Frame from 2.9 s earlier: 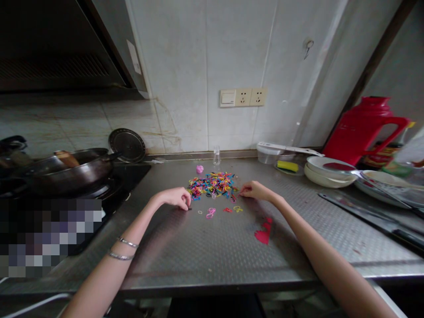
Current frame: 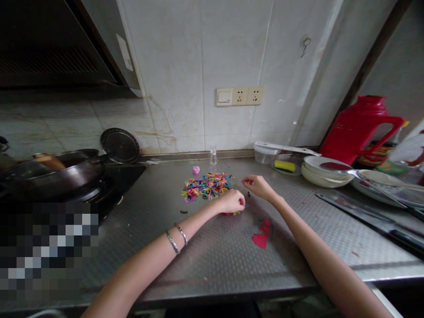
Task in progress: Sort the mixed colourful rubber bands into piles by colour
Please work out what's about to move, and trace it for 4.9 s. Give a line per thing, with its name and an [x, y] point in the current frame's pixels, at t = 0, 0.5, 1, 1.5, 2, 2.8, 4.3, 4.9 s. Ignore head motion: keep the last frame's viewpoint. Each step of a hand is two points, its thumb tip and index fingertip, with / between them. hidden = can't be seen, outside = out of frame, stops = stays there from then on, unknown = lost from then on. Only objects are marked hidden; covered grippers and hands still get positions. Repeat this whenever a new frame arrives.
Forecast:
black rubber band: [248, 193] [246, 194] [244, 194] [202, 197] [185, 218] stops
left hand: [242, 208]/[244, 209] [239, 201]/[238, 201] [192, 181]/[191, 185] [192, 182]/[190, 187] [192, 182]/[191, 187] [192, 183]/[192, 187] [212, 200]/[211, 199] [209, 193]/[210, 195]
right hand: [246, 184]/[242, 184] [247, 193]/[243, 186] [250, 194]/[241, 188] [209, 200]/[198, 197] [188, 210]/[178, 207] [234, 200]/[228, 196] [220, 204]/[215, 201] [226, 197]/[221, 196]

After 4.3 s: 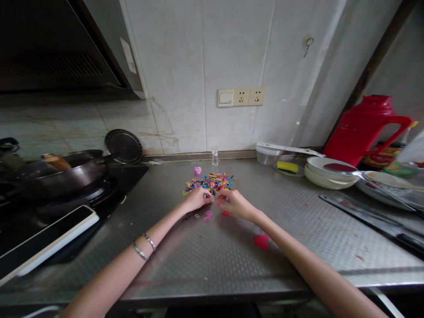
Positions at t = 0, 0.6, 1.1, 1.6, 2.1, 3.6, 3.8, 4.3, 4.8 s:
light pink rubber band: hidden [210, 193] [211, 208] [211, 210] [210, 210] [210, 210] [210, 210] hidden hidden
black rubber band: hidden hidden hidden hidden hidden hidden [227, 198] [209, 201] [187, 207]
left hand: [213, 200]/[213, 200] [210, 194]/[211, 196] [210, 208]/[212, 212] [210, 210]/[211, 212] [208, 200]/[203, 206] [187, 204]/[188, 206] [187, 209]/[189, 208] [185, 195]/[185, 197] [185, 195]/[187, 196]
right hand: [222, 204]/[216, 201] [228, 198]/[222, 197] [236, 200]/[229, 198] [237, 200]/[230, 198] [237, 199]/[228, 198] [233, 200]/[227, 199] [233, 199]/[226, 198] [214, 201]/[206, 201] [192, 209]/[186, 208]

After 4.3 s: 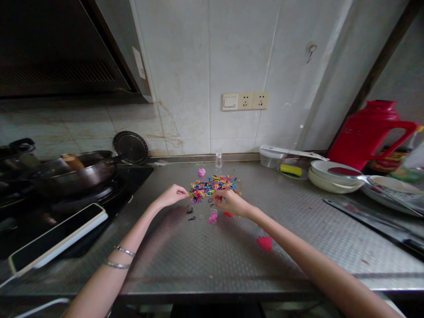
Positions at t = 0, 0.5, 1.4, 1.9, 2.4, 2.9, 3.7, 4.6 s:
black rubber band: [213, 202] [192, 207] hidden hidden hidden hidden hidden hidden
black rubber band: [210, 200] [211, 199] [212, 199] [191, 210] hidden hidden hidden hidden
blue rubber band: hidden hidden hidden hidden hidden [233, 195] [252, 203] hidden
left hand: [190, 196]/[190, 198] [190, 195]/[192, 196] [211, 201]/[212, 201] [194, 205]/[195, 208] [188, 204]/[189, 204] [190, 181]/[191, 182] stops
right hand: [219, 202]/[211, 202] [197, 209]/[191, 208] [240, 192]/[235, 192] [239, 197]/[234, 195] [236, 197]/[234, 198] [237, 196]/[234, 196] [255, 201]/[250, 201] [240, 193]/[237, 190]

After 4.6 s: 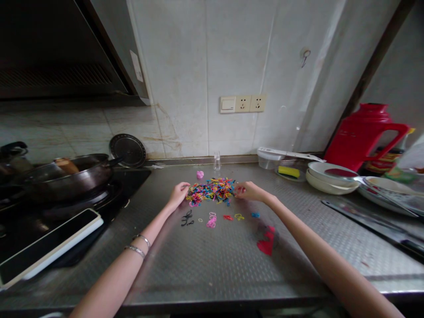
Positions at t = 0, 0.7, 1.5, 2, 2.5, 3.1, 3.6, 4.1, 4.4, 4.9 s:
yellow rubber band: hidden hidden hidden hidden [219, 201] [234, 208] hidden hidden hidden hidden
left hand: [189, 188]/[191, 186] [190, 188]/[192, 188] [213, 197]/[213, 198] [215, 204]/[217, 204] [218, 204]/[219, 205] [231, 211]/[231, 212] [226, 207]/[226, 207] [199, 222]/[201, 223] [221, 211]/[222, 213] [226, 200]/[223, 203]
right hand: [239, 195]/[236, 193] [240, 193]/[235, 190] [228, 211]/[222, 206] [228, 210]/[222, 206] [235, 198]/[230, 198] [238, 197]/[233, 196] stops

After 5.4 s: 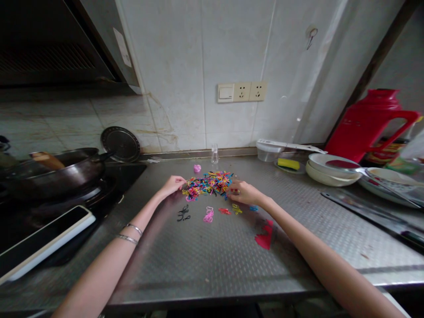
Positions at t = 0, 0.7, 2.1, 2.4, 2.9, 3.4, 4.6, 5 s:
yellow rubber band: hidden hidden hidden hidden [197, 187] [197, 187] [232, 205] hidden
left hand: [186, 182]/[187, 185] [186, 184]/[187, 187] [186, 184]/[187, 187] [187, 184]/[188, 186] [198, 188]/[198, 190] [195, 188]/[196, 189] [226, 199]/[228, 199] [213, 201]/[213, 202]
right hand: [231, 196]/[226, 193] [228, 193]/[227, 195] [247, 190]/[239, 189] [242, 188]/[236, 188] [243, 190]/[237, 190] [241, 192]/[235, 189] [240, 194]/[234, 195] [238, 191]/[232, 191]

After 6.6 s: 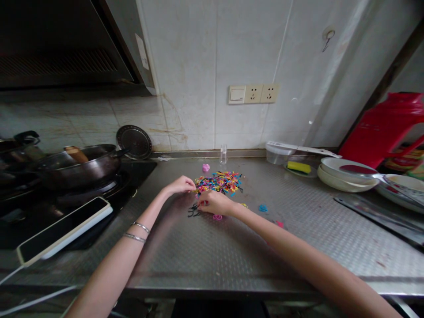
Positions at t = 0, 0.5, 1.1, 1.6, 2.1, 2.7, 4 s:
pink rubber band: hidden hidden hidden [198, 193] [220, 204] hidden hidden
left hand: [196, 190]/[196, 191] [196, 196]/[195, 196] [197, 196]/[197, 197] [199, 192]/[198, 193] [222, 204]/[219, 204] [201, 186]/[199, 190] [201, 195]/[201, 196]
right hand: [202, 208]/[199, 207] [219, 189]/[215, 190] [226, 189]/[221, 188] [224, 191]/[221, 190] stops

